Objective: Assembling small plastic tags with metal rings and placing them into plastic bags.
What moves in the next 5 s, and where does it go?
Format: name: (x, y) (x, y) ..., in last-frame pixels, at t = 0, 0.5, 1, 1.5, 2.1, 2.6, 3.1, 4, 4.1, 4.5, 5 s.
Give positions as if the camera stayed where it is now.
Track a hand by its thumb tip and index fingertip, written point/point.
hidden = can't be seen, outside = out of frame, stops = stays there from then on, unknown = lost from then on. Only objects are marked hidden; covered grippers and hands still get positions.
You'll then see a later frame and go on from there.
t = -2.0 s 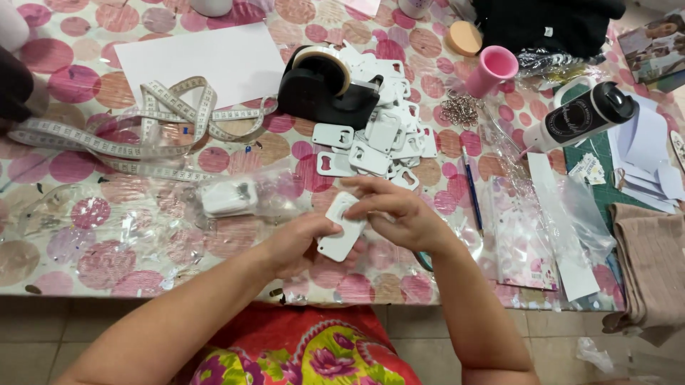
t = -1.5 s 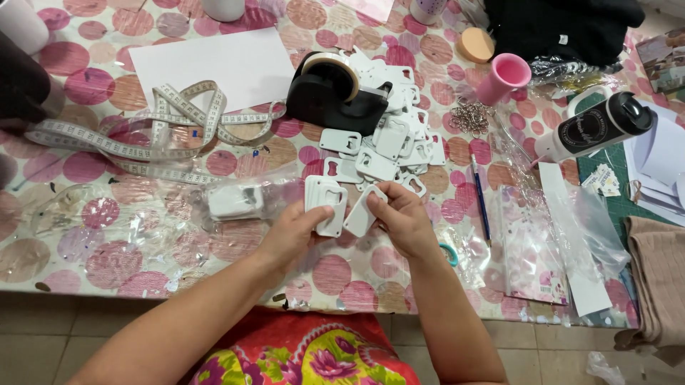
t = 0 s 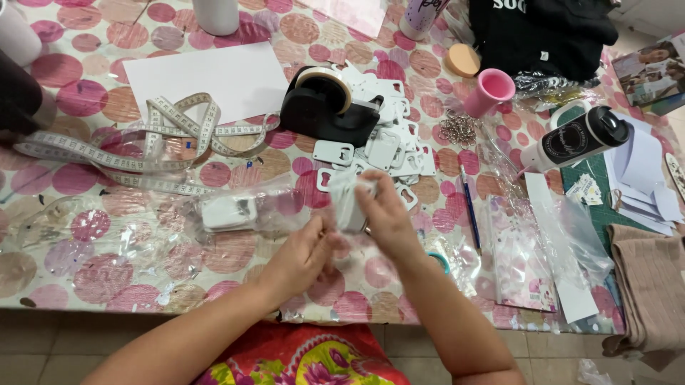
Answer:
handful of white bottle-opener tags: (349, 203) (379, 92) hidden hidden hidden hidden hidden hidden hidden hidden hidden
clear crinkled plastic bag: (248, 211) (248, 211) (257, 208) (264, 241) (266, 242) (279, 249) (310, 242) (319, 238) (316, 240) (318, 242) (313, 222)
stack of white bottle-opener tags: (229, 212) (229, 212) (233, 210) (245, 241) (247, 241) (267, 250) (309, 247) (325, 248) (324, 250) (326, 246) (357, 231)
left hand: (340, 237)/(335, 247) (254, 244)/(240, 167) (252, 236)/(250, 187) (260, 259)/(267, 203) (248, 260)/(249, 218) (254, 266)/(269, 221) (257, 228)/(294, 207) (271, 213)/(298, 195) (265, 219)/(301, 193) (278, 210)/(301, 203) (265, 181)/(280, 185)
right hand: (359, 188)/(359, 178) (388, 102)/(383, 91) (315, 208)/(306, 199) (281, 255)/(275, 221) (284, 250)/(278, 233) (289, 253)/(281, 226) (300, 235)/(296, 230) (300, 240)/(311, 237) (300, 245)/(311, 240) (308, 247)/(306, 230) (340, 229)/(336, 201)

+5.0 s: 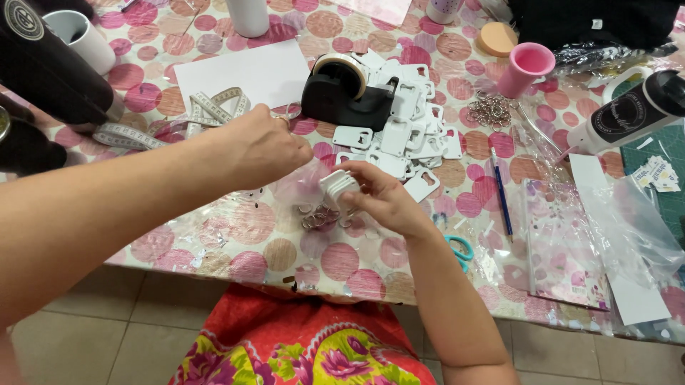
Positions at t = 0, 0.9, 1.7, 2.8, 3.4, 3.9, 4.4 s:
clear crinkled plastic bag: (304, 185) (285, 191) (283, 209) (273, 188) (272, 225) (237, 210) (232, 217)
stack of white bottle-opener tags: (339, 189) (337, 193) (304, 231) (380, 242) (269, 205) (235, 212) (246, 220)
left hand: (272, 155)/(286, 159) (275, 219)/(284, 169) (273, 229)/(301, 185) (243, 199)/(274, 155) (295, 258)/(283, 198) (294, 238)/(270, 179) (289, 243)/(276, 179)
right hand: (342, 201)/(337, 173) (344, 189)/(344, 168) (310, 230)/(303, 214) (382, 235)/(377, 215) (288, 213)/(282, 198) (256, 181)/(269, 194) (259, 205)/(269, 203)

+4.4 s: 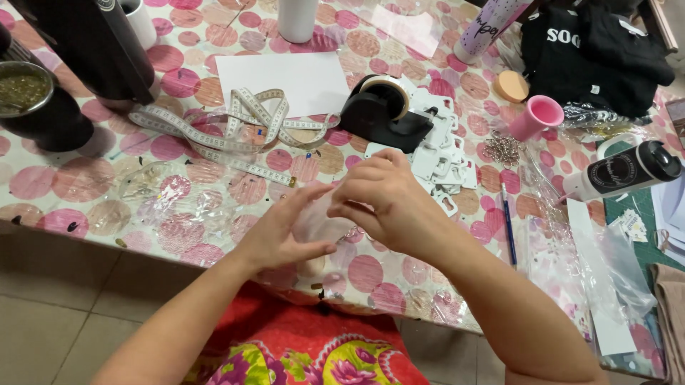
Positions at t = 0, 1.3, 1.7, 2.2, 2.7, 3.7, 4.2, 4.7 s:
clear crinkled plastic bag: (319, 224) (292, 222) (292, 267) (302, 260) (209, 20) (207, 49) stops
stack of white bottle-opener tags: (318, 227) (294, 234) (298, 266) (303, 259) (216, 15) (212, 42) stops
frosted translucent plastic bag: (625, 271) (625, 271) (625, 271) (625, 271) (625, 271) (625, 271) (625, 271) (636, 249)
left hand: (334, 252)/(329, 188) (271, 216)/(269, 204) (275, 267)/(284, 249) (283, 271)/(296, 246) (213, 32)/(205, 36) (337, 169)/(339, 129) (335, 196)/(340, 163) (331, 206)/(340, 172)
right hand: (331, 214)/(338, 213) (328, 215)/(310, 209) (319, 262)/(302, 250) (335, 250)/(319, 244) (394, 208)/(398, 200) (360, 219)/(358, 207) (541, 252)/(541, 246) (650, 281)/(643, 267)

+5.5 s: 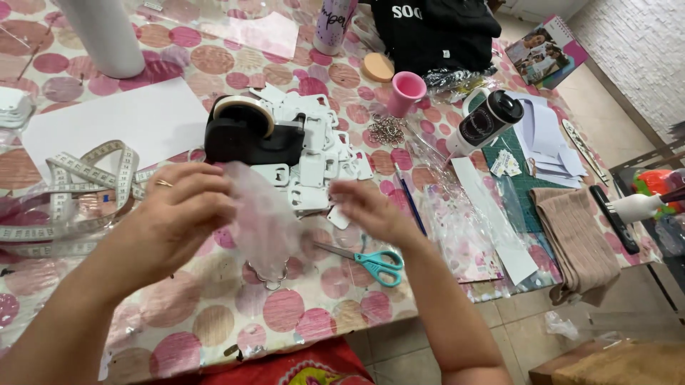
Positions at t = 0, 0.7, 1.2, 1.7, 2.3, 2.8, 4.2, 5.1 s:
frosted translucent plastic bag: (260, 219) (143, 158) (186, 184) (194, 188) (188, 185) (177, 170) (159, 211) (175, 198)
large heap of metal key rings: (386, 130) (382, 116) (407, 115) (173, 126) (165, 143) hidden hidden hidden
left hand: (227, 231)/(235, 216) (141, 178)/(160, 175) (200, 212)/(194, 195) (205, 190)/(219, 186) (193, 180)/(202, 170) (171, 184)/(177, 179) (162, 199)/(190, 198) (165, 209)/(178, 203)
right hand: (346, 212)/(336, 187) (370, 113)/(377, 113) (401, 103)/(395, 111) (156, 83)/(167, 105) (162, 106)/(165, 132) (348, 61)/(351, 61) (203, 162)/(193, 133) (225, 186)/(208, 201)

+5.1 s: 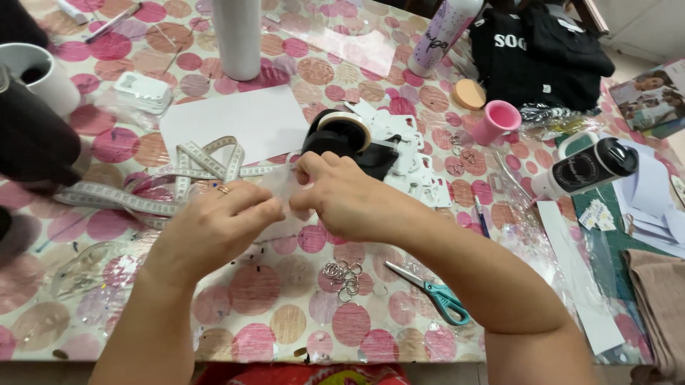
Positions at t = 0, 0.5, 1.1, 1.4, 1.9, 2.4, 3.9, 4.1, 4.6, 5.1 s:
frosted translucent plastic bag: (280, 203) (288, 190) (290, 188) (289, 189) (288, 190) (288, 187) (283, 203) (283, 190) stops
left hand: (270, 211)/(282, 207) (260, 196)/(268, 199) (265, 196)/(272, 197) (264, 200)/(272, 199) (262, 200)/(271, 199) (263, 198)/(270, 197) (265, 201)/(274, 196) (264, 202)/(271, 199) (261, 204)/(265, 197) (255, 202)/(269, 197)
right hand: (322, 198)/(305, 209) (457, 160)/(466, 142) (451, 162)/(453, 160) (451, 180)/(455, 176) (432, 160)/(444, 149) (444, 160)/(447, 157) (290, 170)/(278, 167) (345, 118)/(333, 109) (456, 147)/(443, 133) (359, 123)/(359, 113)

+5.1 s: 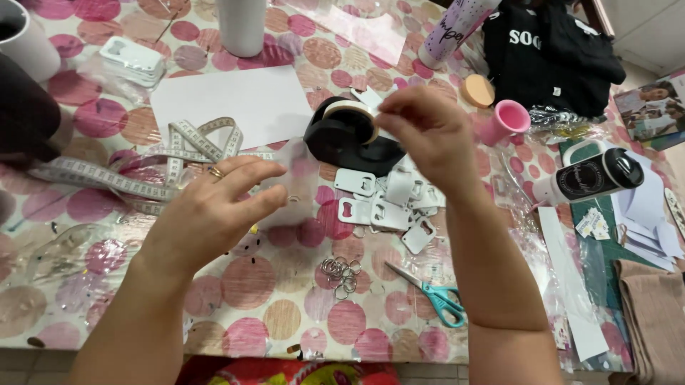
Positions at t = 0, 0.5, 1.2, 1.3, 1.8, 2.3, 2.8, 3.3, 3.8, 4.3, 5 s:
small bunch of metal key rings: (340, 275) (343, 269) (372, 230) (362, 186) (291, 164) hidden hidden hidden hidden hidden hidden
frosted translucent plastic bag: (287, 184) (298, 187) (295, 194) (290, 195) (285, 204) (293, 191) stops
left hand: (258, 199)/(276, 195) (268, 196)/(287, 195) (269, 199)/(282, 197) (273, 199)/(281, 195) (273, 197)/(277, 194) (265, 192)/(277, 191) (264, 190)/(277, 191) (273, 191)/(280, 192) (276, 193)/(279, 191) (266, 191)/(274, 193) (267, 198)/(280, 194)
right hand: (378, 122)/(379, 111) (323, 303)/(319, 260) (367, 186)/(368, 222) (364, 131)/(360, 173) (288, 112)/(278, 155) (361, 237)/(362, 239) (346, 289)/(365, 266) (347, 289)/(348, 269) (345, 261)/(355, 263) (319, 180)/(317, 172) (316, 284)/(326, 272)

